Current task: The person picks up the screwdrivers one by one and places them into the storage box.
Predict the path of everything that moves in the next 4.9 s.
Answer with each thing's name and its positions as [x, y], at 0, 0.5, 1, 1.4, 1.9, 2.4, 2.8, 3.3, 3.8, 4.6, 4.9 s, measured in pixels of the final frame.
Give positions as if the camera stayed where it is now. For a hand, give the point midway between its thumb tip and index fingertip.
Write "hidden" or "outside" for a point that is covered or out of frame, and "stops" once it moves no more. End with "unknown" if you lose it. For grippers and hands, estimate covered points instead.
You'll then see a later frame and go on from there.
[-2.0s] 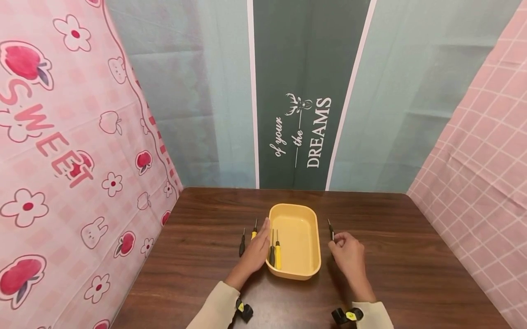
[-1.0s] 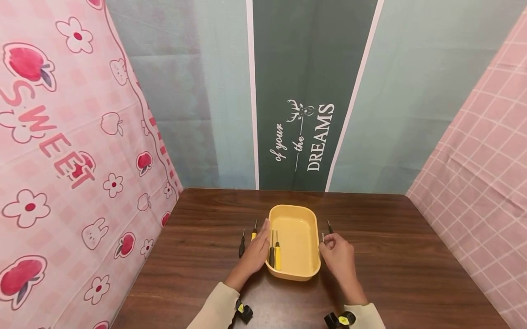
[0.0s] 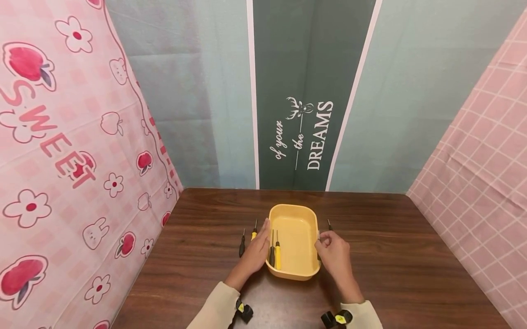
small black screwdriver: [319, 248] [314, 249] [312, 249] [310, 249] [307, 250] [303, 251] [301, 251] [299, 253] [296, 254] [292, 255] [291, 256]
right hand: [326, 243] [321, 243] [319, 242] [317, 242] [314, 243] [309, 245] [307, 245] [305, 246] [301, 247] [297, 248] [296, 247]

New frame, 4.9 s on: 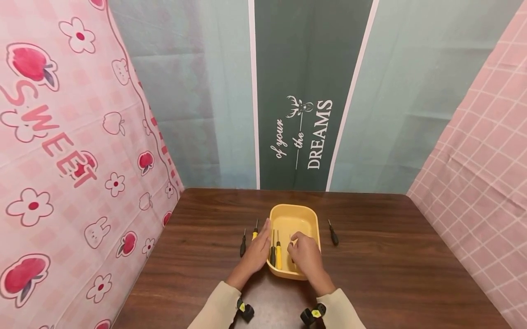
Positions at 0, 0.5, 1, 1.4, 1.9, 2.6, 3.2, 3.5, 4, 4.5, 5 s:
right hand: [297, 245] [294, 247] [293, 249] [292, 250] [291, 252] [291, 254] [290, 253] [289, 253] [290, 253] [292, 247] [293, 243]

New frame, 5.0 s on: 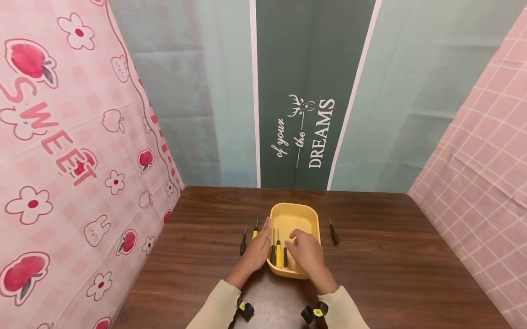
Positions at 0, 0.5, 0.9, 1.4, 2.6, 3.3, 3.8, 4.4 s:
right hand: [293, 243] [299, 238] [305, 234] [310, 234] [323, 231] [330, 230] [336, 231] [341, 233]

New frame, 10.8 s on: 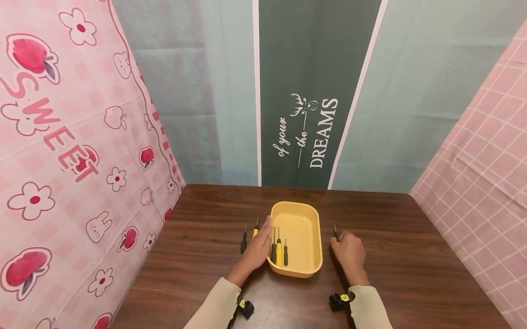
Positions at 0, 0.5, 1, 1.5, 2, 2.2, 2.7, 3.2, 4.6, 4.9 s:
black screwdriver with thicker handle: [337, 236] [336, 233] [331, 231] [319, 235] [309, 239] [306, 239] [303, 241] [300, 244] [295, 249] [293, 250]
right hand: [345, 245] [343, 239] [338, 238] [327, 244] [317, 248] [315, 248] [312, 251] [310, 255] [301, 257] [299, 257]

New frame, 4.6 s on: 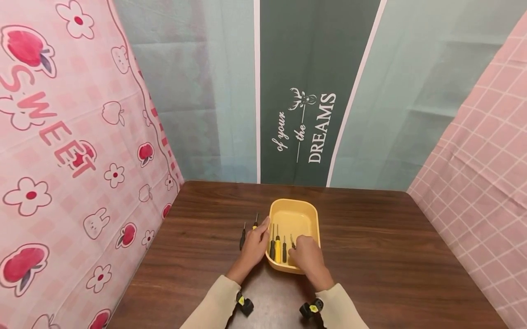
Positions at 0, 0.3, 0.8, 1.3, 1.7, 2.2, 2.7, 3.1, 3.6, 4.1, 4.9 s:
black screwdriver with thicker handle: [294, 247] [292, 247] [291, 249] [289, 252] [288, 252] [286, 255] stops
right hand: [300, 254] [298, 255] [296, 255] [295, 258] [295, 257] [295, 258] [297, 254] [302, 243] [313, 236] [323, 232] [322, 232]

